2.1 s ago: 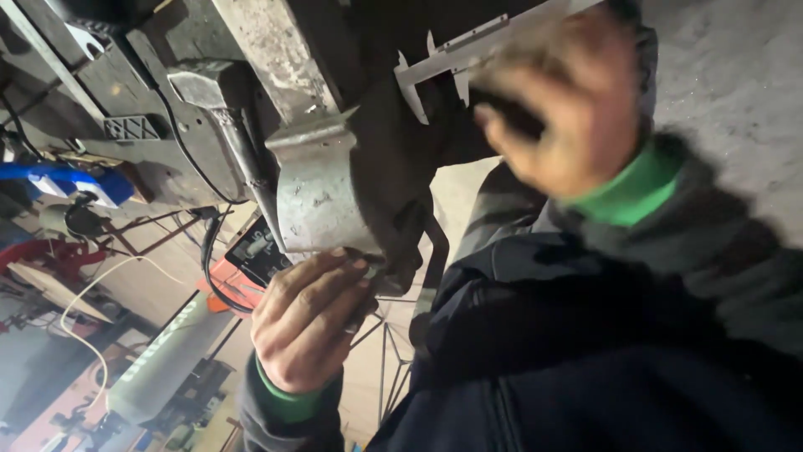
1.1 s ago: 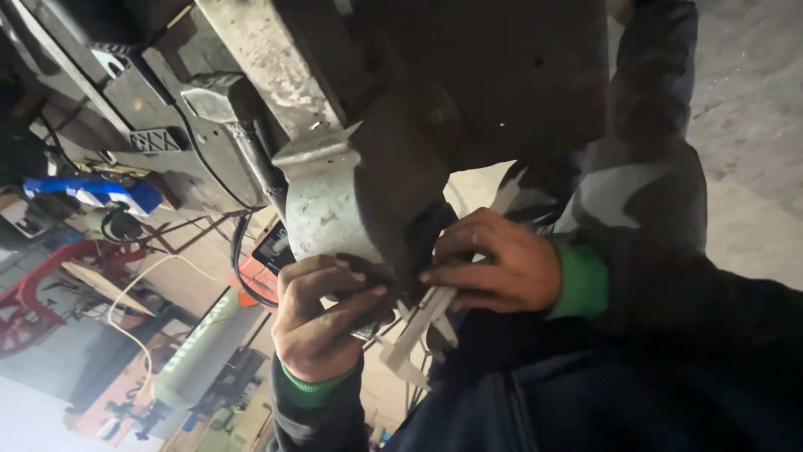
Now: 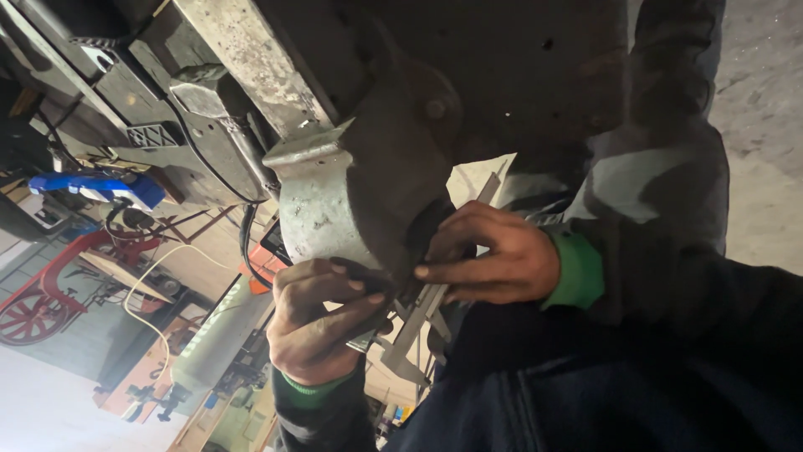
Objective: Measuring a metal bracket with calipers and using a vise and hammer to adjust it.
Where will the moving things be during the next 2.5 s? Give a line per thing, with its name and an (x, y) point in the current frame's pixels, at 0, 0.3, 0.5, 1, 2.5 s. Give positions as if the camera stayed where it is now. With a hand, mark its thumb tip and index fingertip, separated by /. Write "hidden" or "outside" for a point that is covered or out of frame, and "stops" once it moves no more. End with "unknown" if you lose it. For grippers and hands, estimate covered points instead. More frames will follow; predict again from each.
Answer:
steel vernier caliper: (437, 289) (433, 293) (435, 288) (482, 269) (477, 381)
bent flat metal bracket: (437, 324) (434, 326) (427, 241) (451, 215) (488, 218)
left hand: (384, 323)/(376, 297) (387, 326)/(372, 299) (392, 321)/(372, 298) (395, 322)/(369, 297) (410, 297)/(378, 268)
right hand: (450, 304)/(423, 270) (451, 311)/(422, 279) (446, 301)/(427, 272) (487, 292)/(479, 250) (483, 401)/(493, 364)

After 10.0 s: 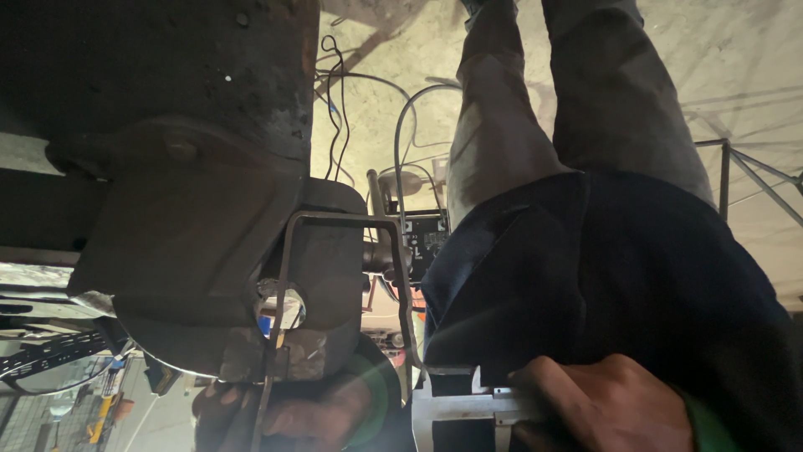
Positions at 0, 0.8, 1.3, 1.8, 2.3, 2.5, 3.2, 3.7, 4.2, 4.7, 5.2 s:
steel vernier caliper: (504, 406) (508, 404) (575, 451) (155, 229) (390, 399) (380, 362) (349, 379) (359, 378) (350, 384) (350, 383) (86, 225)
bent flat metal bracket: hidden hidden (337, 432) outside (262, 451) (266, 368) (282, 294) (280, 284) (306, 275) (312, 266) (298, 272)
right hand: (536, 424)/(538, 389) (531, 437)/(537, 392) outside (230, 374)/(100, 350) (394, 447)/outside (382, 395)/(315, 394) (359, 392)/(294, 393) (371, 386)/(310, 386) (369, 393)/(301, 395) (368, 396)/(303, 392) (80, 301)/outside

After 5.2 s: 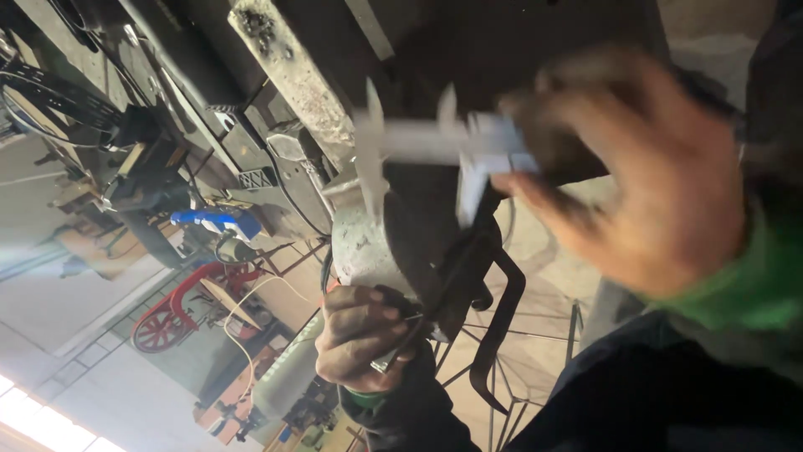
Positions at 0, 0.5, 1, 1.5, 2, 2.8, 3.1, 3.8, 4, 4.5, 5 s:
steel vernier caliper: (502, 144) (521, 73) (539, 10) stops
bent flat metal bracket: (492, 249) (495, 250) (486, 364) (490, 344) (518, 306) (550, 295) (554, 291) (548, 272) (540, 273) (564, 282) (556, 264)
vise handle rod: hidden hidden hidden hidden hidden (426, 301) (402, 363) (429, 361) (430, 360) (458, 264) (439, 318)
left hand: (420, 349)/(403, 332) (426, 346)/(406, 329) (428, 358)/(405, 335) (427, 346)/(397, 329) (455, 261)/(477, 252) (379, 315)/(385, 294) (374, 372)/(376, 347) (381, 361)/(400, 353) (380, 357)/(398, 350) (396, 274)/(415, 262) (382, 312)/(402, 308)

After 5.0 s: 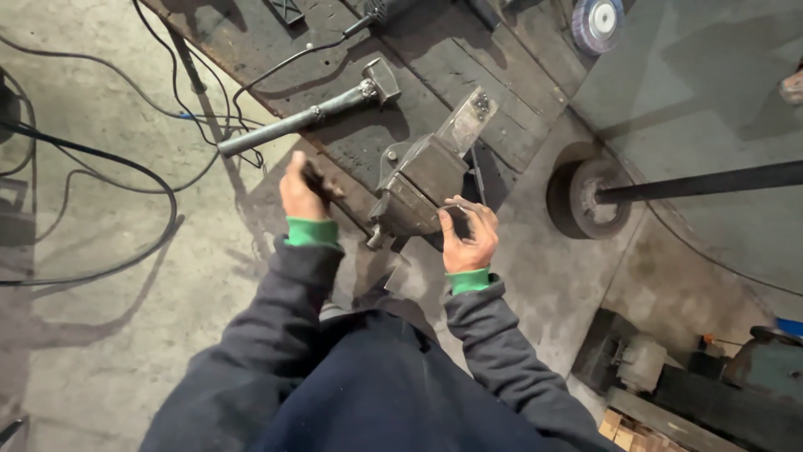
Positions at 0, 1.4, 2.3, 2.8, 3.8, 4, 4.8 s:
steel-handled club hammer: (320, 112) (320, 112) (320, 112) (320, 112) (320, 112) (345, 96) (380, 171)
vise handle rod: (341, 207) (380, 222) (365, 201) (414, 232) (412, 246) stops
left hand: (299, 158)/(317, 175) (351, 159)/(368, 176) (343, 173)/(348, 186) (401, 216)/(400, 218) (418, 188)/(399, 189) (373, 110)/(353, 92) (598, 125)/(559, 140)
right hand: (441, 210)/(450, 204) (446, 236)/(433, 167) (455, 227)/(446, 172) (453, 228)/(444, 175) (533, 205)/(529, 203) (531, 208)/(527, 205) (531, 230)/(528, 228)

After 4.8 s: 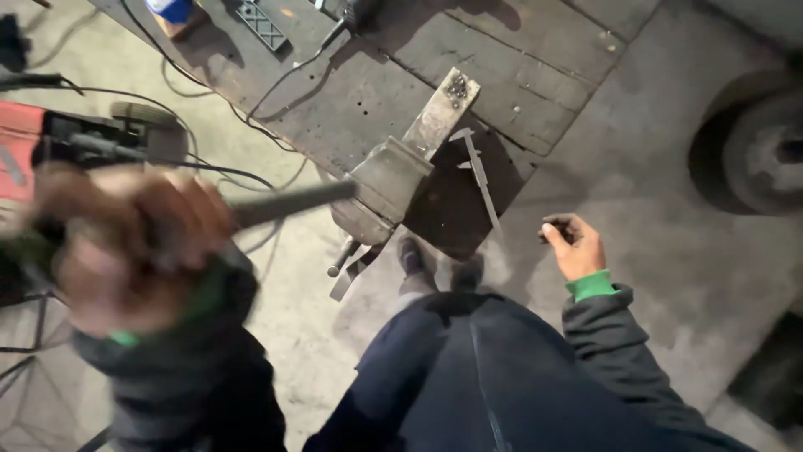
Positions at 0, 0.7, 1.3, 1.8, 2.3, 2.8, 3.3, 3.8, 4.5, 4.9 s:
steel-handled club hammer: (176, 223) (199, 257) (233, 176) (293, 188) (291, 160) (349, 86) (331, 84) (430, 65) (300, 340) (375, 391)
left hand: (117, 223)/(134, 229) (262, 280)/(250, 271) (350, 223)/(328, 222) (399, 217)/(383, 210) (414, 178)/(418, 156) (438, 120)/(447, 128) (438, 104)/(457, 96) (482, 109)/(459, 122) (329, 393)/(345, 362) (381, 413)/(393, 402)
right hand: (549, 229)/(549, 225) (510, 260)/(510, 256) (436, 238)/(441, 227) (408, 244)/(417, 224) (418, 190)/(404, 160) (409, 198)/(391, 158) (399, 202)/(398, 145) (418, 193)/(412, 157) (558, 213)/(532, 196) (343, 262)/(322, 252)

